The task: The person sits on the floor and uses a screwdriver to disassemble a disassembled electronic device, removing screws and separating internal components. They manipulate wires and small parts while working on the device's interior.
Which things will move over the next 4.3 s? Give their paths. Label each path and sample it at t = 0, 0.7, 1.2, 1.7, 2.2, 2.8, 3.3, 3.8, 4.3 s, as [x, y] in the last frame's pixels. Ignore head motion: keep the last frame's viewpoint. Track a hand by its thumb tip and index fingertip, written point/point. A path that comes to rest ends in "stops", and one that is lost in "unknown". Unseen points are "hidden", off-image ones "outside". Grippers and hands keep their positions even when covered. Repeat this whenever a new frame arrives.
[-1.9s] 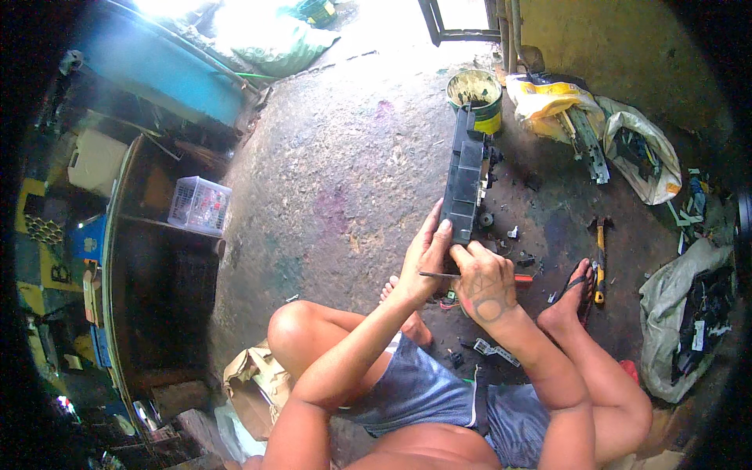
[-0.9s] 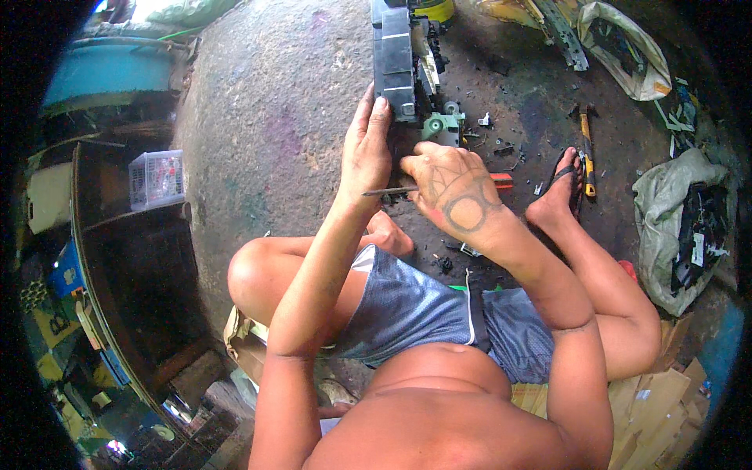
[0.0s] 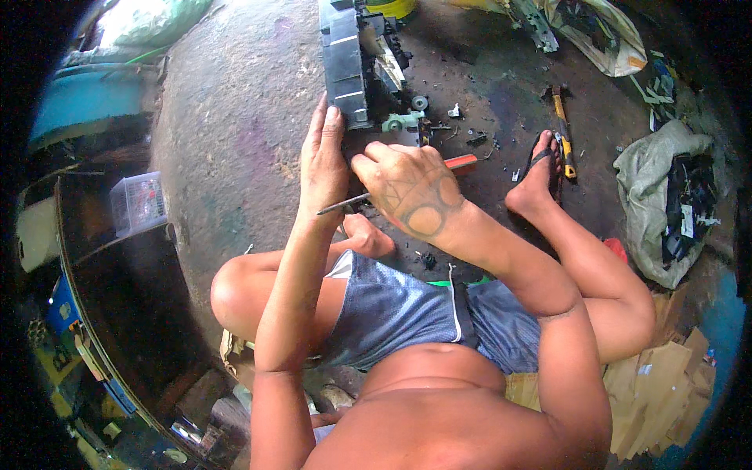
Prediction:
black and white printer chassis: [362, 70] [359, 73] [351, 87] [348, 111] [330, 129] [347, 99] [346, 97] [338, 95] [335, 92]
red-handled screwdriver: [402, 184] [400, 187] [412, 170] [423, 155] [486, 165] [492, 154] [495, 149] [559, 114] [520, 69]
metal motor mounting plate: [405, 132] [401, 134] [389, 159] [385, 159] [428, 133] [471, 107] [462, 122] [548, 121] hidden
left hand: [332, 108]/[343, 94] [330, 109]/[348, 95] [325, 110]/[344, 97] [357, 144]/[330, 104] [314, 140]/[289, 115] [313, 142]/[287, 116] [314, 140]/[286, 113] [313, 149]/[279, 126] [318, 148]/[285, 119]
right hand: [366, 190]/[369, 177] [367, 187]/[371, 176] [385, 150]/[408, 134] [398, 157]/[410, 152] [460, 133]/[454, 143] [475, 118]/[499, 98] [476, 124]/[477, 126] [555, 113]/[563, 117] [505, 25]/[500, 37]

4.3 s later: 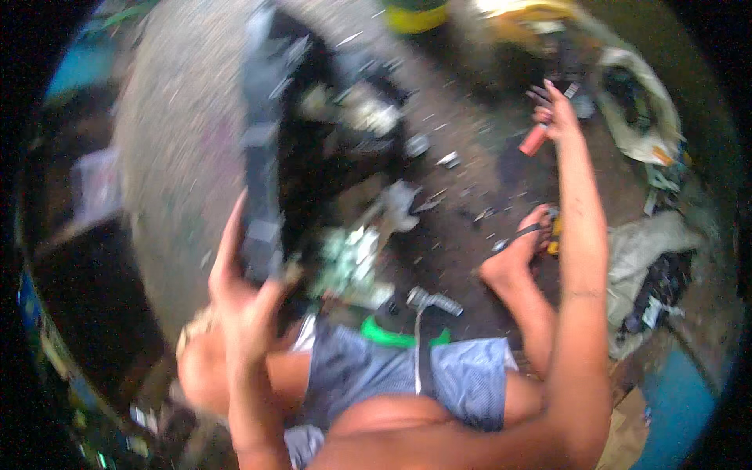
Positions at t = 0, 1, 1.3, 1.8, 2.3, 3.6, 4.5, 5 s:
black and white printer chassis: [323, 170] [277, 262] [279, 261] [282, 260] [286, 267] [285, 262] [289, 267] [287, 268]
red-handled screwdriver: [542, 132] [447, 311] [411, 331] [398, 341] [376, 325] [354, 320] [338, 317] [335, 323]
left hand: [295, 267]/[251, 198] [293, 318]/[277, 287] [297, 324]/[279, 292] [294, 330]/[280, 305] [296, 333]/[286, 315] [302, 328]/[289, 306] stops
right hand: [546, 78]/[532, 86] [434, 319]/[437, 287] [414, 350]/[415, 318] [420, 359]/[408, 340] [393, 335]/[383, 318] [346, 325]/[382, 305] [364, 312]/[325, 277] [367, 331]/[319, 308]

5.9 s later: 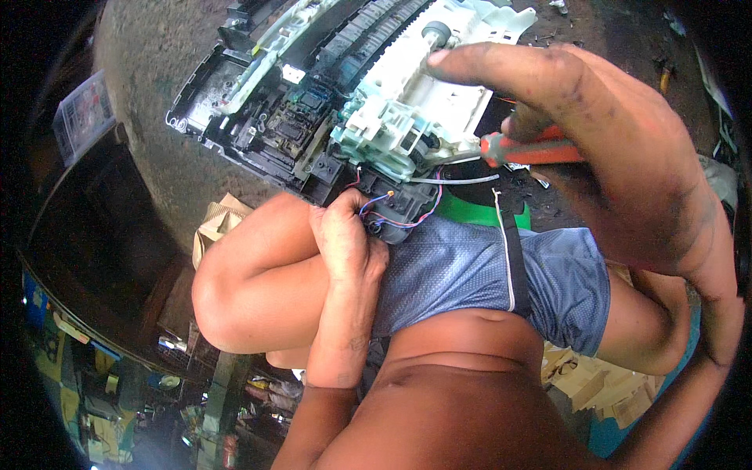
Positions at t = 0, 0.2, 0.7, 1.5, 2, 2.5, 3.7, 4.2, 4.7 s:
black and white printer chassis: [347, 94] [346, 96] [342, 98] [344, 94] [343, 96] [344, 99] [352, 87] [342, 86] [410, 95]
red-handled screwdriver: [493, 149] [500, 145] [511, 155] [565, 143] [567, 155] [558, 144] [522, 173] [519, 126] [549, 203]
left hand: [361, 194]/[349, 169] [366, 194]/[349, 164] [369, 194]/[348, 158] [372, 193]/[347, 153] [371, 185]/[349, 155] [373, 185]/[348, 152] [368, 188]/[346, 153] [365, 193]/[342, 155] [425, 228]/[400, 186]
right hand: [525, 156]/[442, 65] [516, 147]/[451, 85] [550, 179]/[523, 140] [540, 187]/[527, 146] [524, 195]/[512, 155] [500, 188]/[483, 148] [470, 167]/[493, 119] [471, 132]/[495, 130] [532, 201]/[540, 189]

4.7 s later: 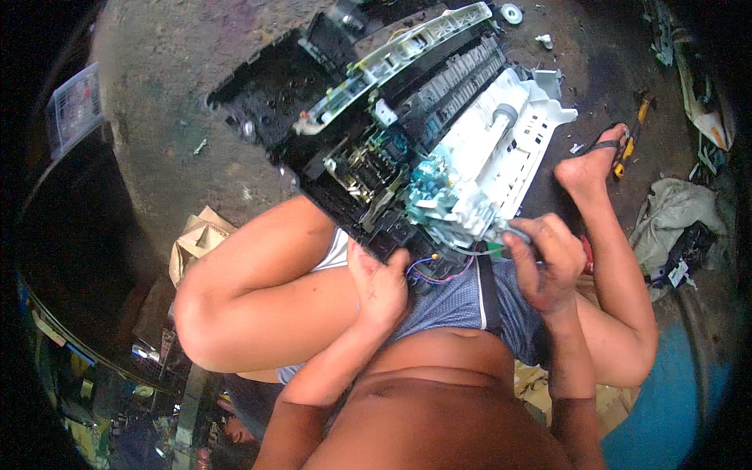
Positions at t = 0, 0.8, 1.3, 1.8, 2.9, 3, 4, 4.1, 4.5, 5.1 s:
black and white printer chassis: [399, 127] [411, 139] [416, 128] [414, 139] [416, 141] [418, 140] [411, 136] stops
red-handled screwdriver: [523, 237] [478, 313] [313, 370] [554, 204] [525, 204] [526, 203] [499, 177] [496, 172] [500, 167] [505, 173]
left hand: [406, 255]/[384, 215] [413, 254]/[395, 214] [405, 247]/[388, 211] [425, 249]/[396, 210] [419, 256]/[394, 216] [419, 255]/[393, 215] [416, 248]/[390, 207] stops
right hand: [508, 235]/[516, 225] [462, 377]/[466, 251] [575, 129]/[560, 108] [585, 229]/[567, 171] [547, 205]/[547, 194] [547, 204]/[546, 188] [547, 193]/[485, 131] [545, 193]/[489, 139] [521, 191]/[507, 171] [521, 196]/[516, 167]

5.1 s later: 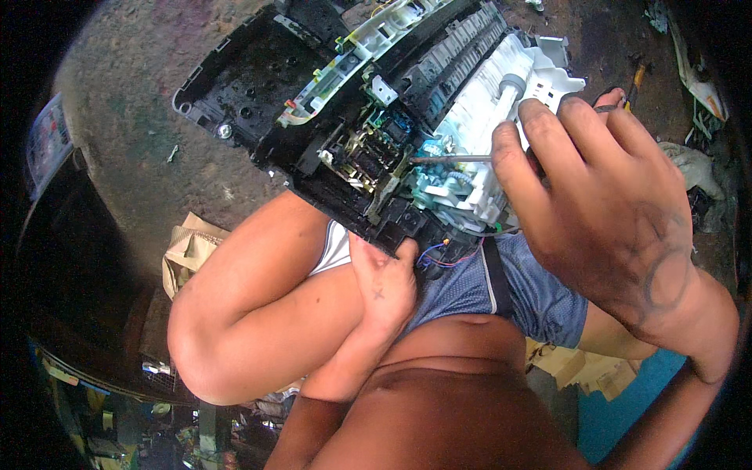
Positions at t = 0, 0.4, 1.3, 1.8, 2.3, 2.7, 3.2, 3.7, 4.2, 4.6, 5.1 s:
black and white printer chassis: [390, 115] [395, 119] [410, 107] [413, 102] [410, 102] [407, 103] [405, 101] [404, 103] [403, 104] [408, 104] [411, 101]
red-handled screwdriver: [517, 159] [533, 158] [549, 164] [546, 163] [552, 161] [548, 145] [547, 165] [545, 174] [542, 173] [547, 147] [552, 142]
left hand: [411, 240]/[378, 199] [412, 248]/[377, 211] [430, 243]/[391, 194] [432, 244]/[387, 191] [434, 242]/[394, 188] [428, 238]/[386, 193] [428, 241]/[390, 191] [429, 244]/[389, 189] [429, 242]/[392, 190] [436, 243]/[386, 187] [428, 241]/[384, 191]
right hand: [538, 186]/[530, 151] [522, 187]/[515, 154] [517, 185]/[509, 151] [499, 185]/[491, 152] [496, 172]/[485, 136] [535, 138]/[526, 102] [515, 144]/[507, 106] [503, 142]/[496, 104] [464, 146]/[457, 108] [485, 124]/[478, 85] [488, 109]/[482, 71]

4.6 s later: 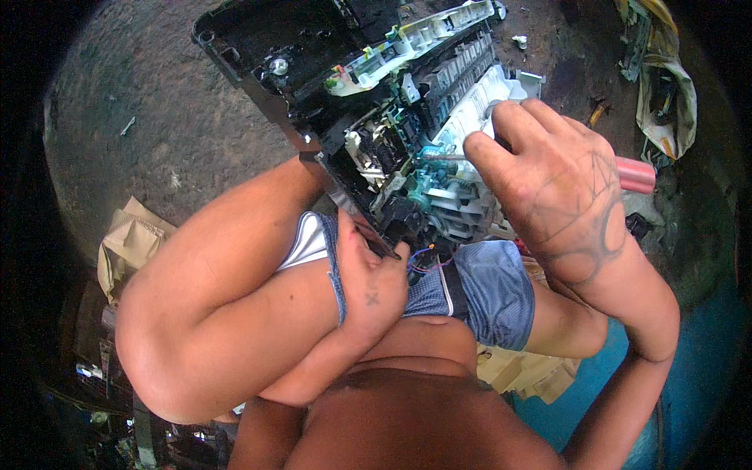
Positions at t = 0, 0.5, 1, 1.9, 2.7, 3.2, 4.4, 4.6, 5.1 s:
black and white printer chassis: [397, 110] [398, 109] [394, 110] [403, 99] [444, 62] [418, 73] [426, 71] [405, 72] [432, 75]
red-handled screwdriver: [535, 166] [537, 162] [539, 162] [533, 243] [559, 236] [559, 236] [559, 236] [559, 236] [485, 199]
left hand: [406, 246]/[362, 187] [396, 244]/[358, 191] [404, 244]/[367, 188] [384, 236]/[344, 183] [364, 188]/[356, 128] [369, 214]/[354, 154] [379, 217]/[329, 151] [363, 221]/[325, 163] [269, 150]/[299, 123]
right hand: [491, 140]/[489, 107] [496, 128]/[493, 96] [475, 123]/[474, 92] [513, 190]/[514, 186] [532, 423]/[496, 418] [556, 310]/[583, 241] [469, 206]/[510, 155] [465, 215]/[503, 147] [477, 187]/[485, 188]

